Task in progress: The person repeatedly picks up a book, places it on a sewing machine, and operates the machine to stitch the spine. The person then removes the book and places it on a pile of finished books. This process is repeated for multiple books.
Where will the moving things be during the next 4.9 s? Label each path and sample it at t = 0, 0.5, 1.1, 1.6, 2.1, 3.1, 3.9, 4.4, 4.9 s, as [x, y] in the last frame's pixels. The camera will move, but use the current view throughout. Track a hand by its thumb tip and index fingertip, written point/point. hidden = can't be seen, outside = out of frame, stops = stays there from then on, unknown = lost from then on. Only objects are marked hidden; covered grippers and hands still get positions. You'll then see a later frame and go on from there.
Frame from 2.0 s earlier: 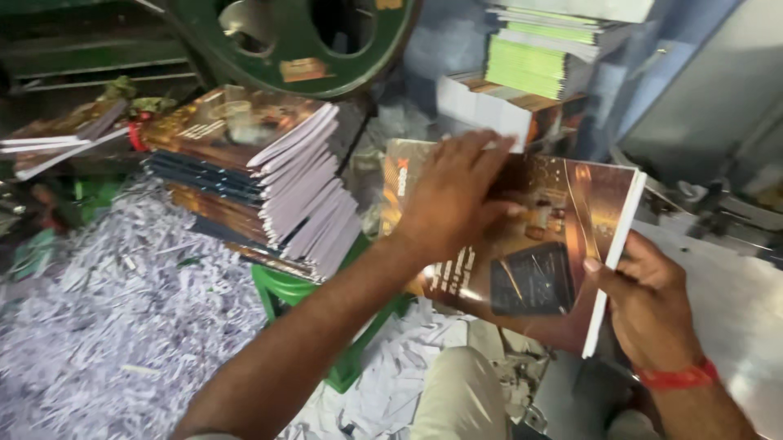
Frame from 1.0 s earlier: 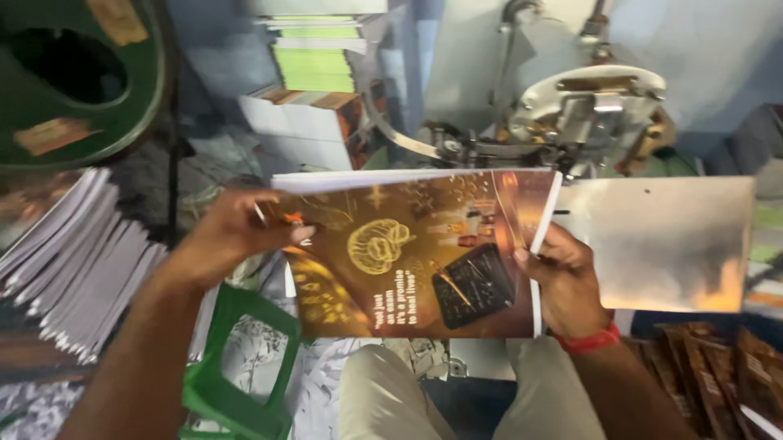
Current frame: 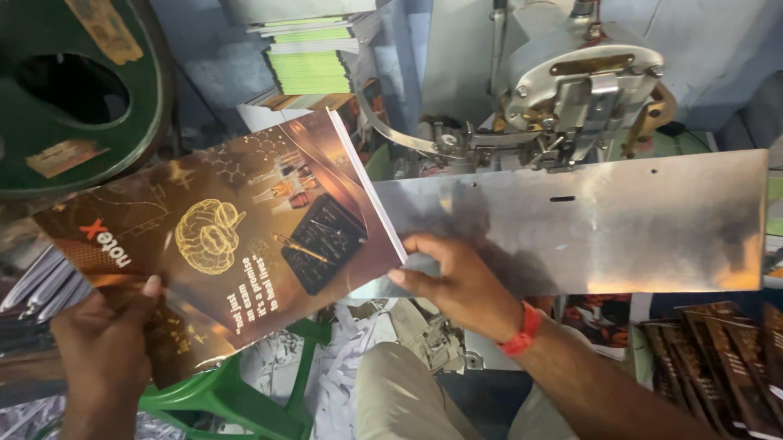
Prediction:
brown noteX notebook: [230, 242] [279, 241] [428, 213] [478, 229] [485, 233] [493, 233] stops
left hand: [154, 285]/[153, 287] [188, 223]/[188, 226] [368, 141]/[363, 149] [430, 119]/[421, 126] [439, 129]/[436, 131] [398, 173]/[398, 167] [402, 172]/[398, 167] [400, 179]/[393, 169] [397, 178]/[394, 170]
right hand: [392, 278]/[386, 260] [383, 225]/[384, 230] [504, 182]/[504, 192] [575, 165]/[583, 159] [570, 158]/[583, 146] [573, 165]/[586, 159] [573, 166]/[582, 160] stops

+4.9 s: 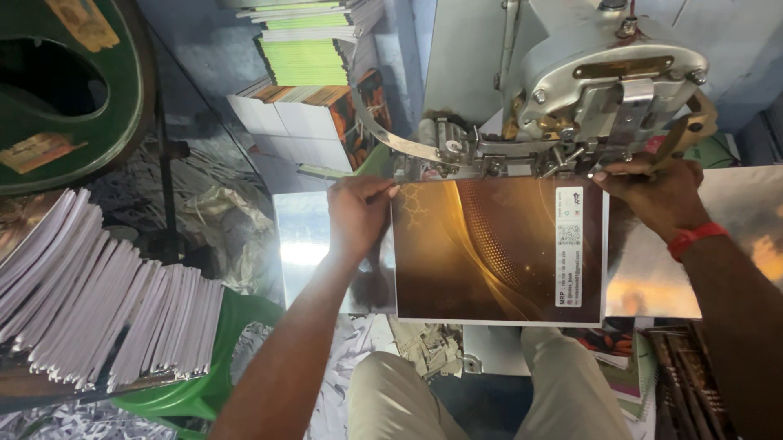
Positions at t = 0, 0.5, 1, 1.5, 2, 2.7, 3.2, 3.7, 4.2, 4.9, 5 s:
brown noteX notebook: [499, 251] [494, 253] [506, 255] [508, 255] [565, 254] [583, 255] [597, 256] [635, 253] [644, 255] [756, 249] outside
left hand: [396, 186]/[392, 177] [399, 186]/[392, 187] [407, 185]/[405, 181] [409, 184]/[406, 176] [459, 185]/[454, 177] [477, 184]/[471, 176] [489, 188]/[483, 179] [532, 185]/[524, 171] [539, 187]/[528, 173] [529, 209]/[524, 175] [528, 209]/[523, 176]
right hand: [586, 175]/[596, 167] [582, 169]/[589, 162] [608, 164]/[606, 162] [611, 166]/[608, 162] [664, 161]/[665, 153] [687, 157]/[686, 150] [700, 157]/[699, 150] [625, 184]/[615, 162] [633, 186]/[628, 170] [751, 179]/[770, 167] outside

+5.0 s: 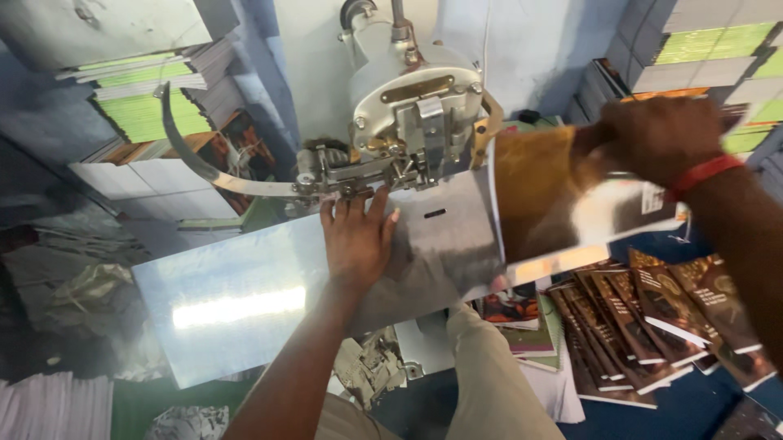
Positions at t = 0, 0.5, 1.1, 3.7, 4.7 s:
brown noteX notebook: [593, 189] [779, 56] [604, 348] hidden hidden
brown noteX notebook: hidden hidden hidden outside [102, 392]
left hand: [395, 216]/[383, 186] [395, 216]/[383, 189] [396, 216]/[383, 187] outside outside/[125, 407]
right hand: [591, 144]/[613, 130] [693, 149]/[726, 136] [635, 223]/[640, 211] unknown

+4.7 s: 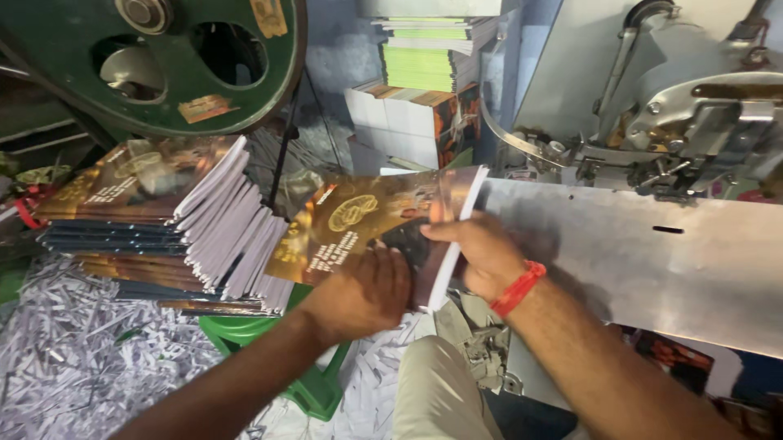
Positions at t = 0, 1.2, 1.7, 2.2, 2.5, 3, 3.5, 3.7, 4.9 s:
brown noteX notebook: [373, 235] [517, 233] [528, 239] [475, 232] [394, 203] [372, 229] [440, 227] [460, 235] [492, 239]
left hand: [385, 277]/[390, 248] [498, 227]/[496, 182] [424, 224]/[425, 201] [374, 247]/[377, 241] [307, 238]/[309, 240] [293, 230]/[297, 230] [382, 173]/[376, 170] [393, 165]/[388, 157] [411, 218]/[405, 207]
right hand: [426, 222]/[428, 201] [600, 245]/[597, 226] [616, 263]/[615, 237] [596, 260]/[584, 199] [542, 269]/[519, 231] [477, 246]/[471, 251] [525, 210]/[523, 214] [547, 199]/[544, 203] [529, 223]/[525, 202]

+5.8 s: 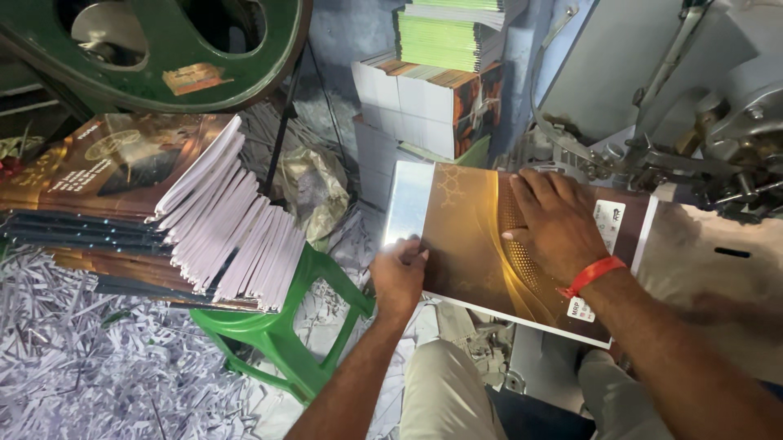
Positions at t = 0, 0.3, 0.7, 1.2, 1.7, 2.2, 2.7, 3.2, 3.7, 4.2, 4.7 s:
brown noteX notebook: [532, 251] [530, 250] [528, 253] [524, 252] [523, 251] [528, 251] [524, 253] [515, 251] [522, 251] stops
left hand: [425, 252]/[416, 241] [423, 229]/[421, 221] [486, 192]/[486, 173] [488, 190]/[486, 169] [489, 192]/[487, 173] [490, 191]/[488, 172] [488, 191]/[487, 173] [637, 261]/[697, 247] [776, 289]/outside [767, 284]/outside [681, 243]/[771, 231]
right hand: [507, 238]/[515, 179] [506, 240]/[513, 181] [505, 244]/[514, 184] [506, 242]/[514, 186] [504, 243]/[515, 187] [506, 241]/[521, 180] [553, 231]/[580, 183] [557, 233]/[588, 183] stops

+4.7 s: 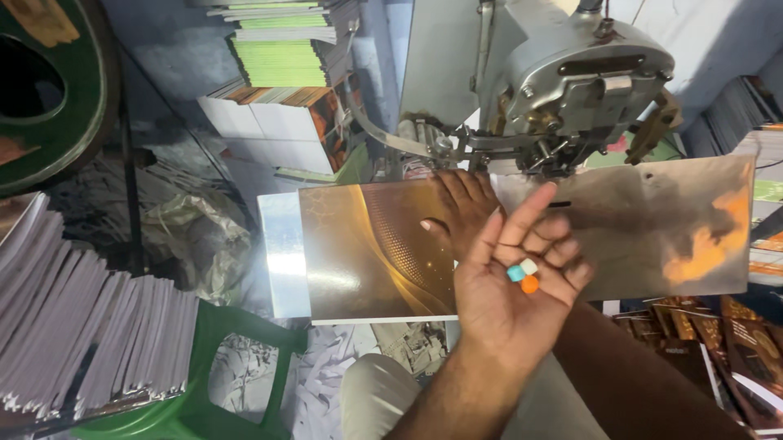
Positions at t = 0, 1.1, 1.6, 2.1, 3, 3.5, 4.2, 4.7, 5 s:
brown noteX notebook: [398, 251] [407, 252] [403, 251] [407, 253] [452, 250] [453, 247] [494, 248] [502, 247] [502, 245]
left hand: [496, 216]/[548, 191] [472, 253]/[606, 207] [469, 239]/[576, 220] [352, 202]/[348, 175] [359, 190]/[354, 174] [363, 192]/[360, 175] [395, 197]/[397, 181] [407, 195]/[408, 178] [407, 195]/[407, 177]
right hand: [424, 225]/[434, 175] [426, 217]/[435, 170] [425, 216]/[437, 168] [428, 218]/[437, 169] [476, 218]/[483, 169] [517, 212]/[526, 181] [573, 177]/[575, 171] [583, 177]/[581, 163] [580, 178]/[578, 165]

